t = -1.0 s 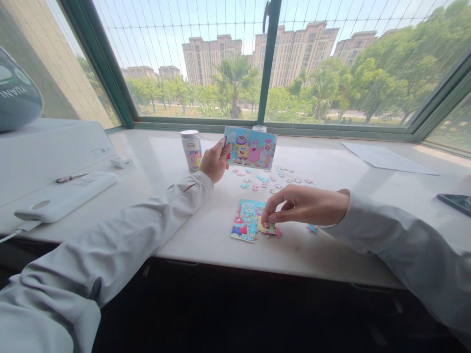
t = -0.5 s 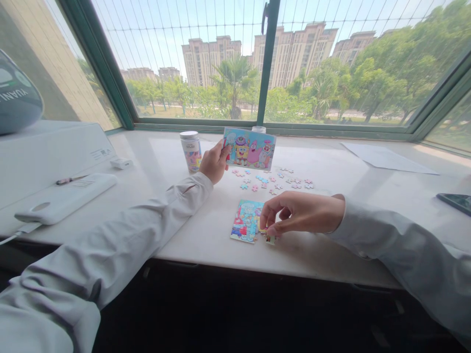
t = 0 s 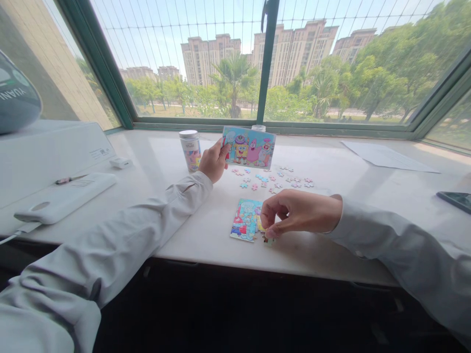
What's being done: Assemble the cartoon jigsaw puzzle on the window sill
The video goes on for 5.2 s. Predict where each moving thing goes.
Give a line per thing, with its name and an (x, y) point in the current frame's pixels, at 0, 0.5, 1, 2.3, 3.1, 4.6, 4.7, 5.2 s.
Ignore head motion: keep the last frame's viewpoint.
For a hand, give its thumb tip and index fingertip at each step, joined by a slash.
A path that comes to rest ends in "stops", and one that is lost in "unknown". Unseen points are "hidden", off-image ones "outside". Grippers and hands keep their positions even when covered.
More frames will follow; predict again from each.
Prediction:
pale green and brown puzzle piece: (268, 238) (269, 239) (268, 238) (265, 231) (262, 226) (261, 229) (260, 228) (260, 217)
right hand: (266, 239)/(268, 234) (267, 234)/(263, 237) (264, 234)/(261, 234) (262, 231)/(262, 224) (261, 220)/(259, 222) (260, 226)/(256, 229) (260, 226)/(257, 228) (258, 216)/(258, 218)

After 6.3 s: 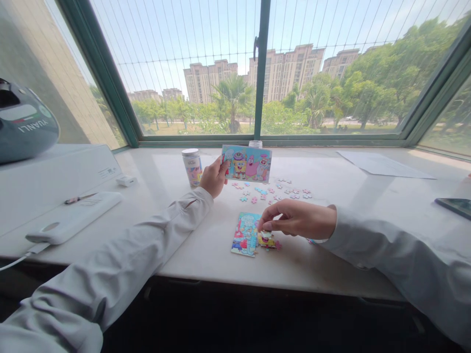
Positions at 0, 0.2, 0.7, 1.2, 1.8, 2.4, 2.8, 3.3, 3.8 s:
pale green and brown puzzle piece: (263, 233) (264, 229) (267, 221) (266, 218) (273, 236) (274, 243) (274, 246) (272, 245) (280, 248)
right hand: (260, 229)/(260, 233) (261, 228)/(265, 233) (267, 219)/(270, 225) (264, 214)/(265, 223) (278, 246)/(264, 240) (274, 243)/(272, 240) (276, 246)/(273, 244) (268, 243)/(268, 243) (273, 247)/(267, 244)

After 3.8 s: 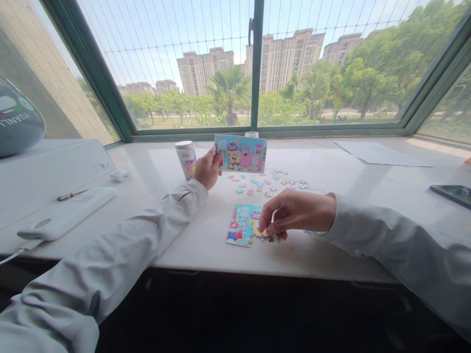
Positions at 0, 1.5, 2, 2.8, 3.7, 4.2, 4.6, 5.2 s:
pale green and brown puzzle piece: (273, 237) (269, 247) (268, 246) (268, 248) (262, 250) (262, 244) stops
right hand: (266, 236)/(261, 235) (273, 244)/(264, 232) (274, 261)/(261, 244) (271, 253)/(267, 239) (264, 256)/(265, 246) (264, 252)/(266, 243) (264, 251)/(265, 238) (262, 238)/(265, 232)

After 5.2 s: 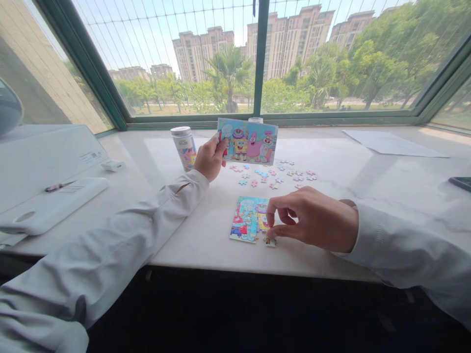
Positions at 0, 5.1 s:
left hand: (227, 140)/(229, 147) (222, 141)/(220, 151)

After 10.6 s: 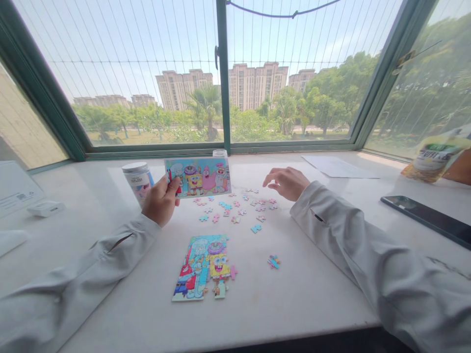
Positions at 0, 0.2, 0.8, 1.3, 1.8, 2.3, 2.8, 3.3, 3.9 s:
dark patterned puzzle piece: (249, 190) (249, 190) (249, 190) (249, 190) (248, 190) (253, 195) (254, 196) (256, 187) (213, 234)
right hand: (269, 185)/(265, 188) (268, 187)/(263, 191) (264, 188)/(255, 189) (261, 186)/(258, 186) (253, 192)/(250, 191) (253, 195)/(254, 195) (255, 197)/(256, 195) (257, 189)/(257, 186) (210, 234)/(216, 233)

